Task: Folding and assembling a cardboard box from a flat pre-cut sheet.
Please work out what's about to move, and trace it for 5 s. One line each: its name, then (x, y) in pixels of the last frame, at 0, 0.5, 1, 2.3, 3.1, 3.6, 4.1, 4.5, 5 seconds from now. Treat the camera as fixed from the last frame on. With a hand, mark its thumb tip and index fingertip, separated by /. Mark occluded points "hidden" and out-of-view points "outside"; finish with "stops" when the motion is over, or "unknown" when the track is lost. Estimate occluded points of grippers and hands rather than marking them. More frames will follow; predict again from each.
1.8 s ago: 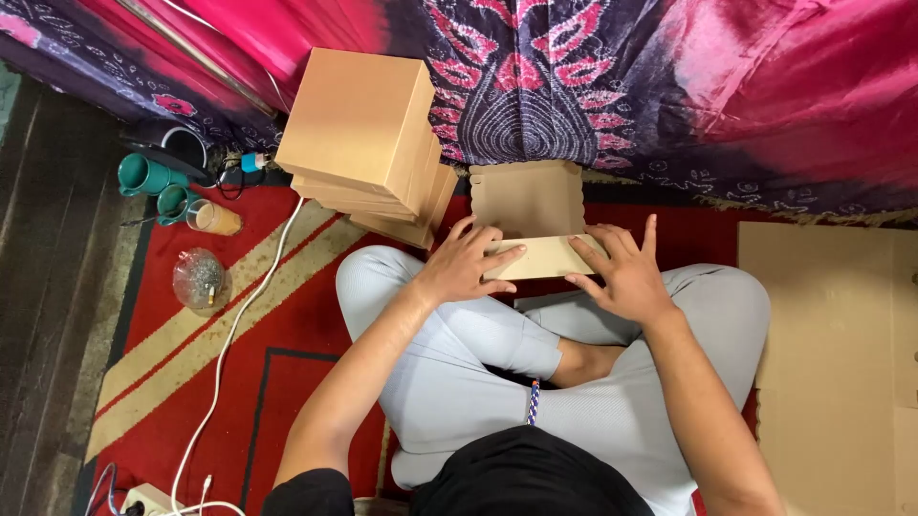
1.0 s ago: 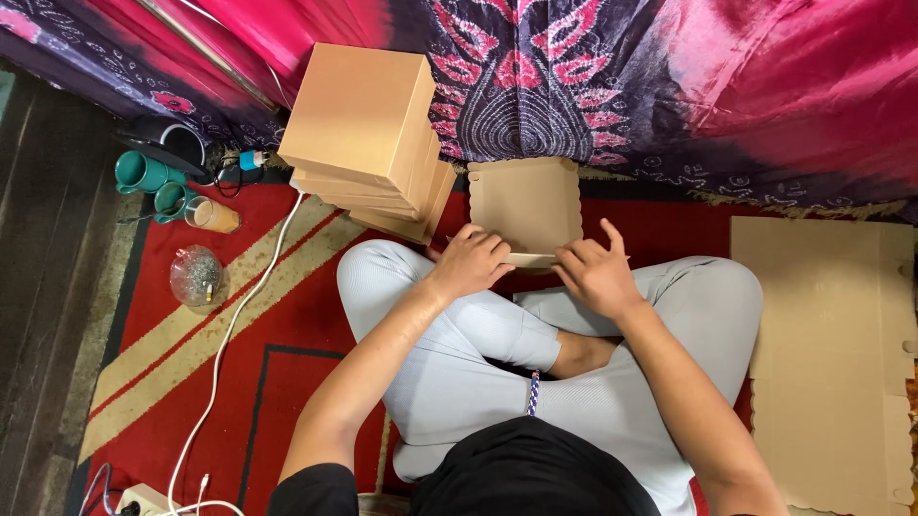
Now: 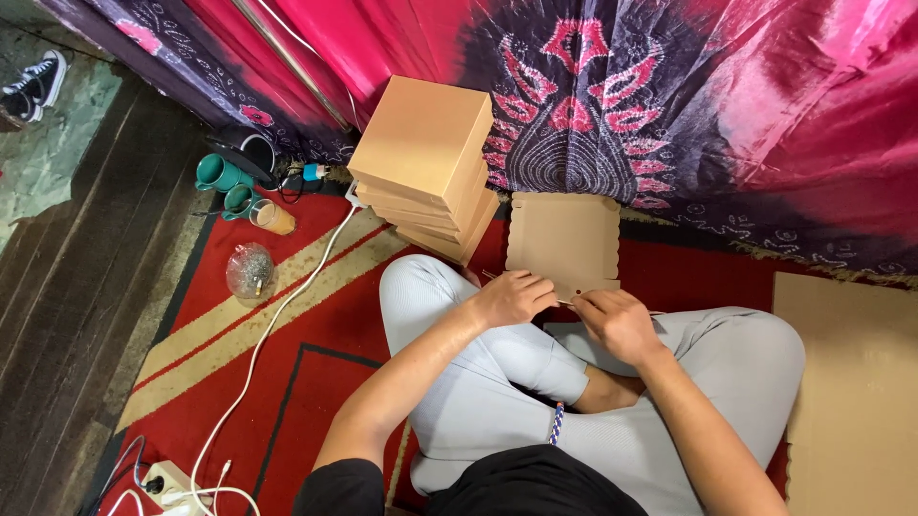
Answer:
left hand: (559, 296)/(548, 300) (552, 279)/(539, 281) (548, 276)/(534, 279) (523, 289)/(548, 249) (501, 260)/(521, 239) (513, 247)/(499, 227) (521, 261)/(542, 246) (533, 262)/(545, 263) (527, 262)/(540, 262)
right hand: (580, 305)/(573, 303) (626, 291)/(621, 286) (623, 290)/(621, 286) (650, 307)/(629, 257) (675, 303)/(643, 274) (668, 294)/(646, 277) (659, 293)/(671, 247) (642, 296)/(695, 239) (617, 294)/(620, 261)

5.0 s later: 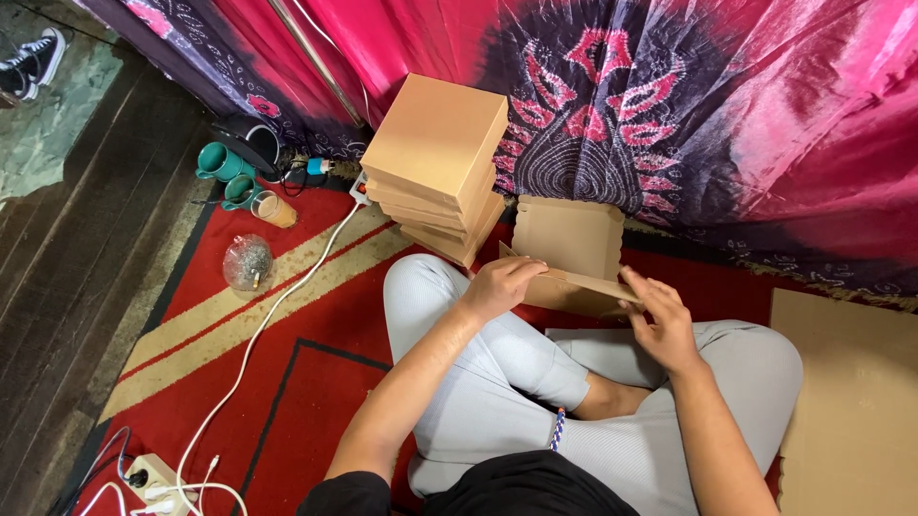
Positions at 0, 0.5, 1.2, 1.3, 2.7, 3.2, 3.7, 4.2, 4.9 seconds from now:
left hand: (531, 267)/(544, 268) (541, 270)/(529, 266) (539, 270)/(545, 256) (539, 273)/(545, 257) (538, 282)/(538, 258) (538, 290)/(548, 247) (541, 296)/(545, 262) (535, 275)/(537, 241) (543, 278)/(537, 268)
right hand: (618, 303)/(623, 270) (629, 295)/(631, 297) (622, 298)/(625, 285) (618, 303)/(623, 283) (620, 307)/(640, 259) (615, 315)/(631, 262) (609, 313)/(612, 284) (612, 311)/(626, 266) (611, 319)/(613, 284)

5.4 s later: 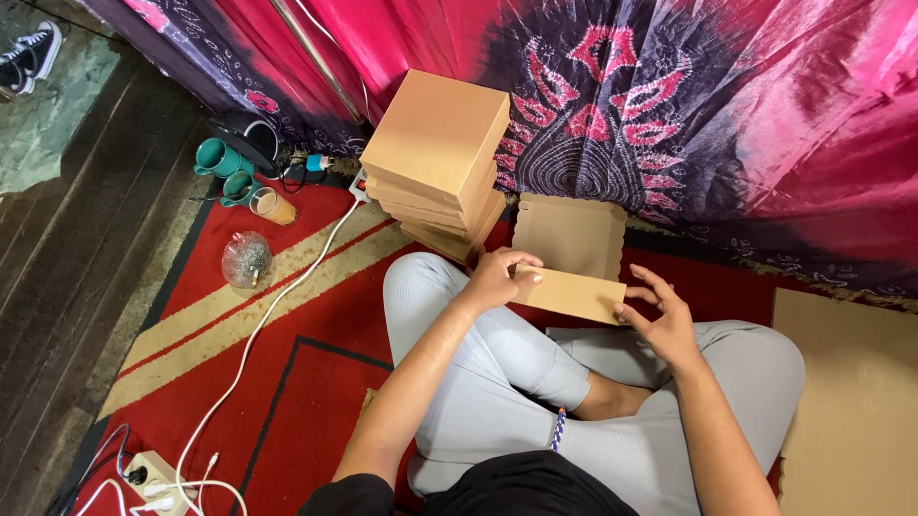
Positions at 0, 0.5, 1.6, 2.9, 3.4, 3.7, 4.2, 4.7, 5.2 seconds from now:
left hand: (541, 280)/(543, 265) (539, 297)/(541, 292) (534, 321)/(531, 311) (537, 310)/(534, 307) (540, 304)/(540, 300) (536, 303)/(535, 302) (542, 304)/(531, 301) (552, 312)/(541, 312) (564, 322)/(555, 321)
right hand: (615, 306)/(630, 269) (607, 325)/(599, 305) (602, 347)/(593, 320) (621, 334)/(610, 328) (623, 328)/(608, 316) (628, 326)/(617, 317) (623, 323)/(623, 321) (613, 323)/(614, 319) (605, 335)/(590, 326)

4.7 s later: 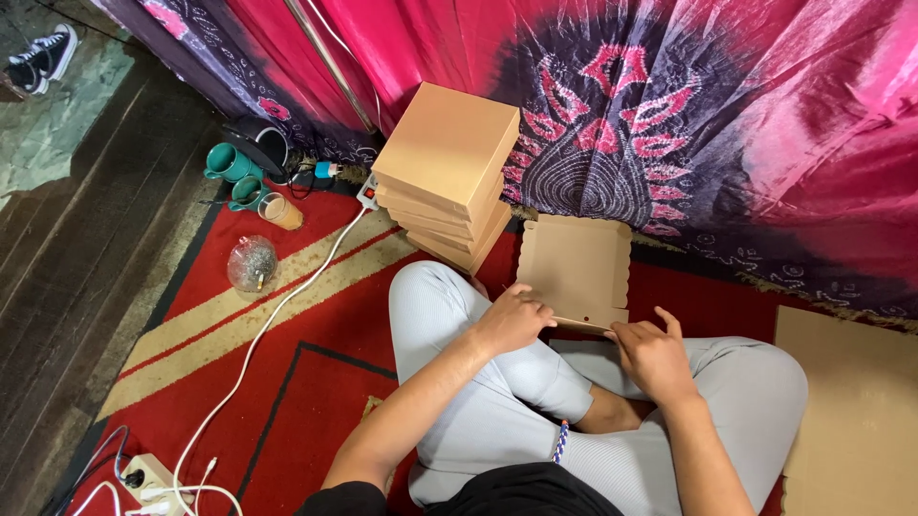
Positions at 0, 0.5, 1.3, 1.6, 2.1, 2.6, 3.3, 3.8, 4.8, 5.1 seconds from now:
right hand: (613, 333)/(614, 329) (605, 345)/(590, 335) (639, 327)/(638, 324) (643, 331)/(641, 324) (641, 345)/(632, 331) (638, 344)/(626, 333) (637, 343)/(633, 334) (608, 342)/(605, 335) (617, 333)/(615, 332) (625, 333)/(624, 331)

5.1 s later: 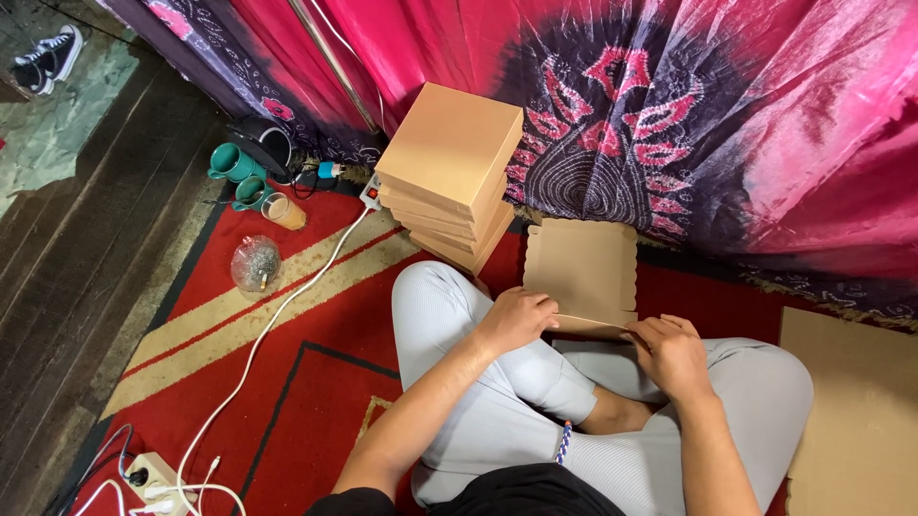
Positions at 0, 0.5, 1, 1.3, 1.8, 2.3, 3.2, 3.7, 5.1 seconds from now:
left hand: (557, 321)/(553, 313) (552, 326)/(542, 315) (539, 325)/(543, 314) (540, 326)/(544, 313) (542, 326)/(544, 314) (553, 328)/(549, 317) (570, 328)/(563, 333) (565, 316)/(554, 318) (540, 299)/(550, 295)
right hand: (628, 335)/(627, 333) (636, 335)/(635, 333) (641, 342)/(629, 334) (642, 343)/(626, 328) (640, 342)/(625, 328) (635, 346)/(626, 334) (591, 343)/(580, 337) (611, 331)/(608, 333) (642, 328)/(628, 320)

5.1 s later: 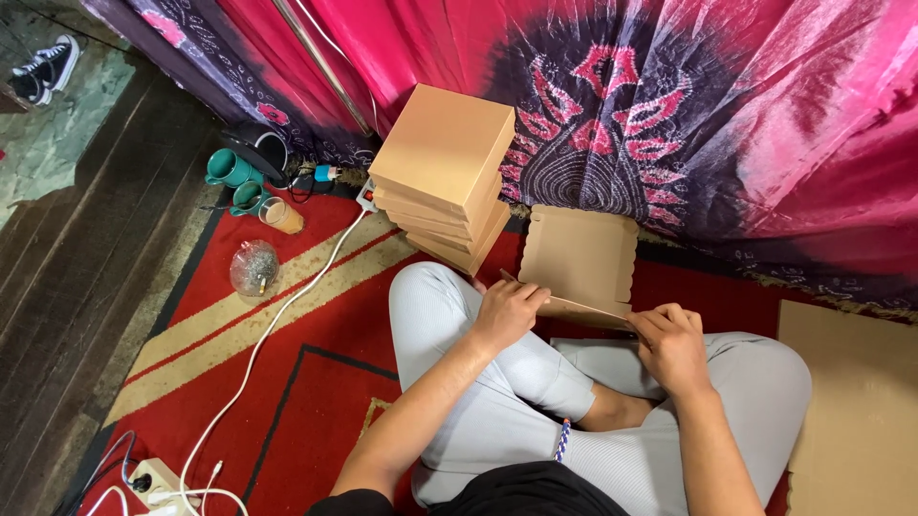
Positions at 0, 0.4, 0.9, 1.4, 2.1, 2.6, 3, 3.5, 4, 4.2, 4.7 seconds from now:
right hand: (639, 325)/(625, 317) (649, 327)/(635, 314) (653, 320)/(641, 309) (639, 317)/(641, 311) (640, 315)/(640, 306) (634, 313)/(637, 307) (634, 310)/(641, 303) (626, 325)/(623, 318) (649, 333)/(639, 306) (664, 344)/(652, 310) (660, 313)/(661, 298)

